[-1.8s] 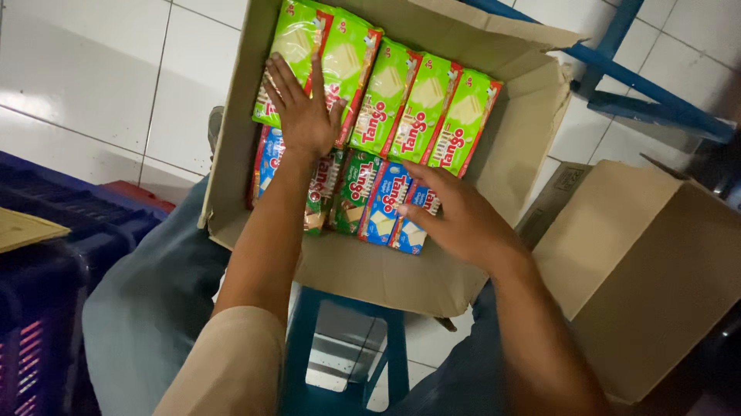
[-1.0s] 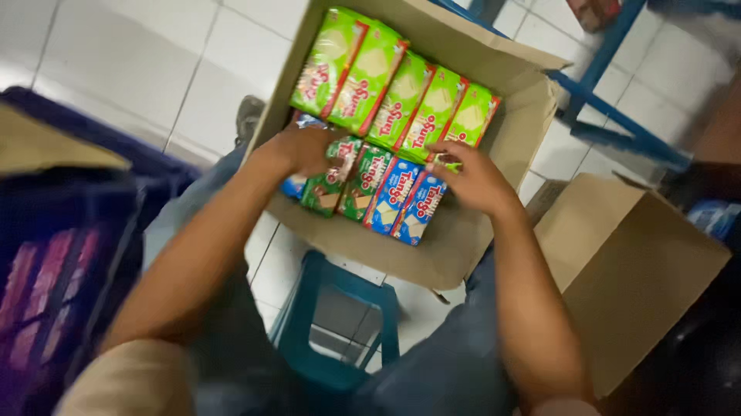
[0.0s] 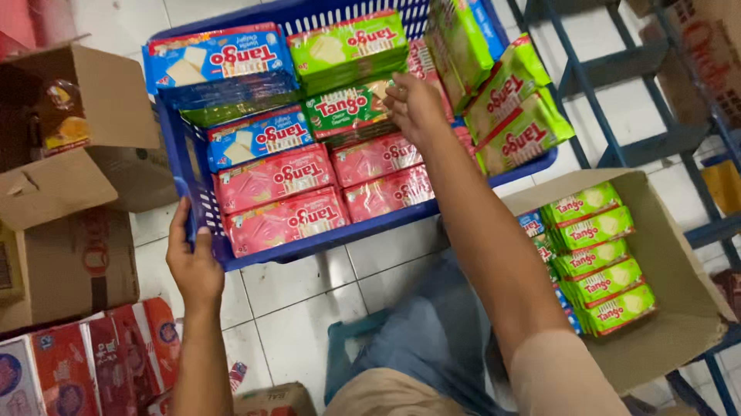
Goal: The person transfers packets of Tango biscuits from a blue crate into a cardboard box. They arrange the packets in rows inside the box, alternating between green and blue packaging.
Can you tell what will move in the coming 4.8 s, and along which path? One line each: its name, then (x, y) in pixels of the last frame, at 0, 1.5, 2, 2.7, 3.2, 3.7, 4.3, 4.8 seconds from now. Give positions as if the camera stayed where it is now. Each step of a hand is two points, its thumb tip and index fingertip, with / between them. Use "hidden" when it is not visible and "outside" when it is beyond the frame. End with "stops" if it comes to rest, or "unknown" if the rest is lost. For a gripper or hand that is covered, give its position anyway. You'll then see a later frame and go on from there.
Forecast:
light green Tango packet stack: (347, 50) (613, 320) (624, 295) (615, 264) (613, 256) stops
left hand: (202, 236)/(186, 206) (462, 282)/(474, 266) (535, 233)/(536, 204) (545, 233)/(536, 205) (548, 236)/(554, 202) (623, 261)/(599, 275) (592, 266)/(581, 276) (594, 257)/(576, 266)
right hand: (395, 80)/(404, 89) (615, 353)/(616, 297) (583, 301)/(575, 296) (598, 281)/(631, 286) (598, 288)/(617, 286) (715, 353)/(733, 353) (715, 361)/(725, 367) (713, 360)/(722, 363)

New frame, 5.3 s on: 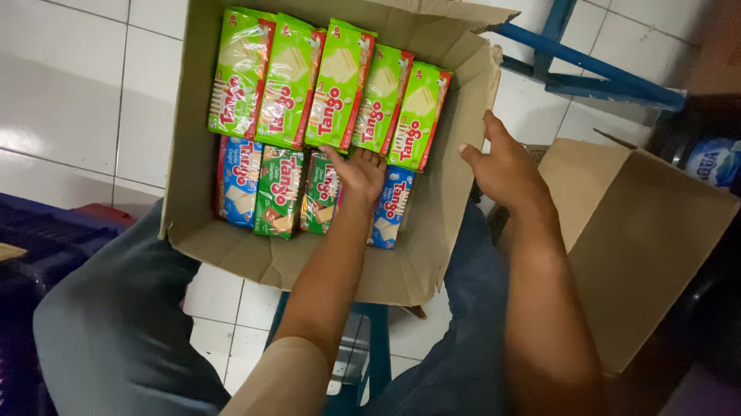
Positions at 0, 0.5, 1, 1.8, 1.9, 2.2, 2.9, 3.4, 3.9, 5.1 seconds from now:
light green Tango packet stack: hidden hidden hidden outside outside outside outside outside outside (299, 269)
open cardboard box of Tango packets: (330, 144) (252, 156) (324, 135) (332, 135) stops
left hand: (323, 153)/(362, 148) (280, 156)/(330, 142) (376, 198)/(385, 209) outside outside outside outside outside outside outside
right hand: (463, 150)/(492, 121) (401, 120)/(426, 67) (463, 122)/(476, 98) (178, 306)/(182, 298) outside outside outside outside outside (353, 214)/(373, 191)

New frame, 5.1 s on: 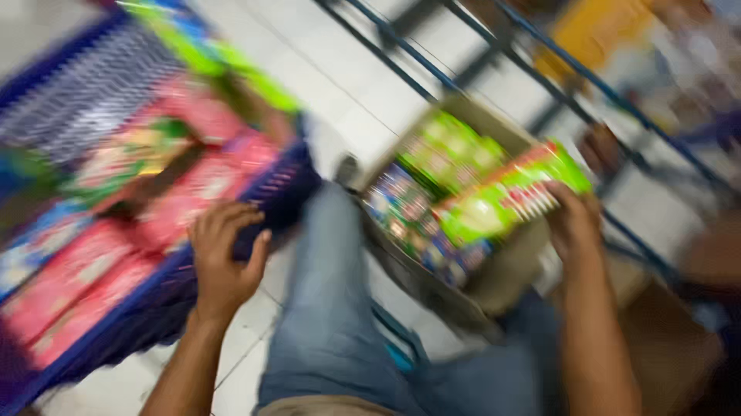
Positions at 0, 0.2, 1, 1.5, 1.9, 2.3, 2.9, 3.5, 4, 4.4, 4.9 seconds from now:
light green Tango packet stack: (509, 194) (539, 216) (536, 193) (511, 190) (496, 193) stops
open cardboard box of Tango packets: (457, 208) (457, 208) (457, 208) (457, 208) (457, 208) (457, 208) (489, 190) stops
left hand: (267, 237)/(264, 226) (395, 197)/(396, 184) (448, 189)/(449, 177) (446, 193)/(446, 182) (446, 197)/(443, 186) (464, 214)/(460, 208) (469, 192)/(473, 217) (464, 182)/(471, 195) (463, 175)/(467, 190) (435, 181)/(436, 197) (435, 168)/(441, 182)
right hand: (549, 177)/(555, 177) (562, 203)/(580, 208) (481, 198)/(475, 182) (476, 215)/(468, 209) (494, 215)/(516, 214) (496, 219)/(512, 209) (557, 248)/(564, 241) (561, 248)/(558, 248) (561, 243)/(557, 248) (552, 241)/(556, 244) (557, 240)/(556, 242)

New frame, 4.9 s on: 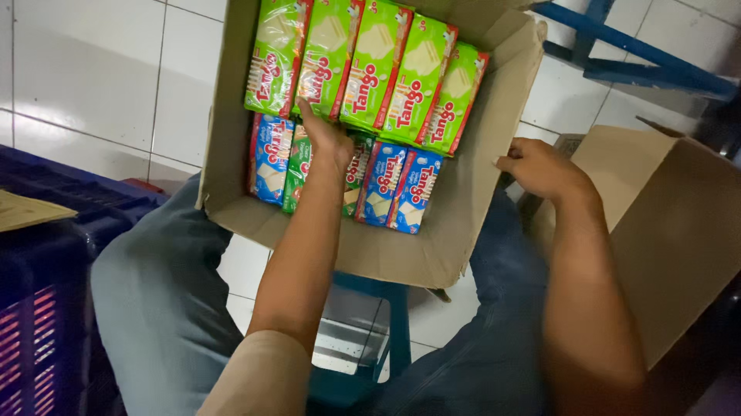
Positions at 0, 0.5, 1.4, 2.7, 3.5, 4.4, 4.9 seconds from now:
open cardboard box of Tango packets: (365, 136) (342, 164) stops
left hand: (293, 103)/(327, 105) (233, 107)/(273, 112) (257, 127)/(299, 130) (211, 147)/(227, 144) outside outside unknown
right hand: (496, 164)/(502, 154) (444, 130)/(455, 104) (409, 148)/(426, 105) (420, 138)/(432, 96) (28, 407)/outside outside outside

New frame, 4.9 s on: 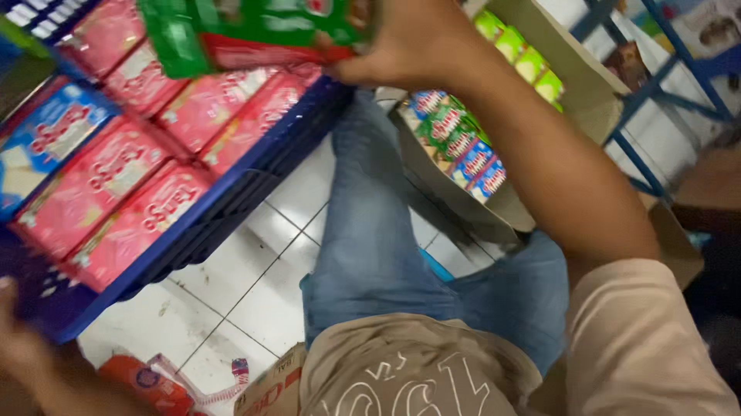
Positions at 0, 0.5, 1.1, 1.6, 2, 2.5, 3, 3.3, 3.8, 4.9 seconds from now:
dark green Tango packet stack: (255, 29) (496, 128) (478, 146) (464, 135) (482, 153) (476, 143) (459, 141) (449, 135) stops
right hand: (331, 70)/(352, 23) (498, 165)/(513, 115) (472, 169)/(463, 151) (454, 155)/(443, 146) (484, 179)/(478, 154) (444, 158)/(481, 165) (438, 167)/(463, 158) (446, 173)/(456, 167) (493, 133)/(488, 115) (125, 135)/(160, 125)

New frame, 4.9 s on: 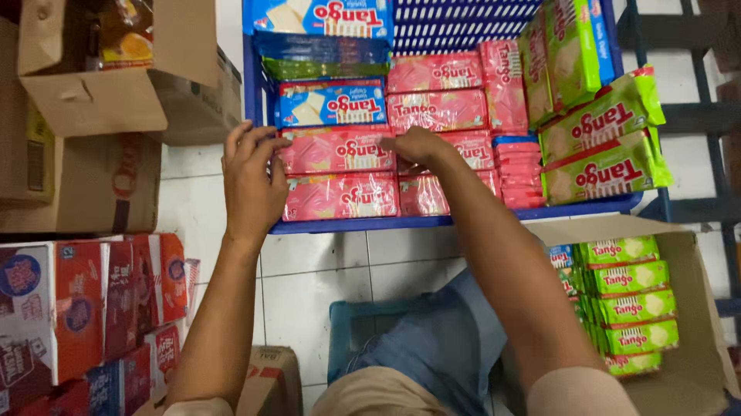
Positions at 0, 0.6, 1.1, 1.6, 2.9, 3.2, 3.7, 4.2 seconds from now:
blue Tango packet stack: (318, 17) (318, 19) (319, 25) (349, 30) outside (604, 395) (544, 367) (529, 350)
left hand: (277, 167)/(288, 154) (267, 168)/(286, 154) (276, 171)/(292, 160) (275, 173)/(293, 160) (649, 360)/(663, 356) (599, 341)/(604, 334) (589, 329)/(592, 331) (582, 328)/(584, 335)
right hand: (381, 152)/(397, 158) (368, 27)/(373, 52) (347, 31)/(370, 51) (389, 39)/(415, 58) outside (642, 404)/outside (578, 372)/(575, 379) (557, 350)/(560, 359)

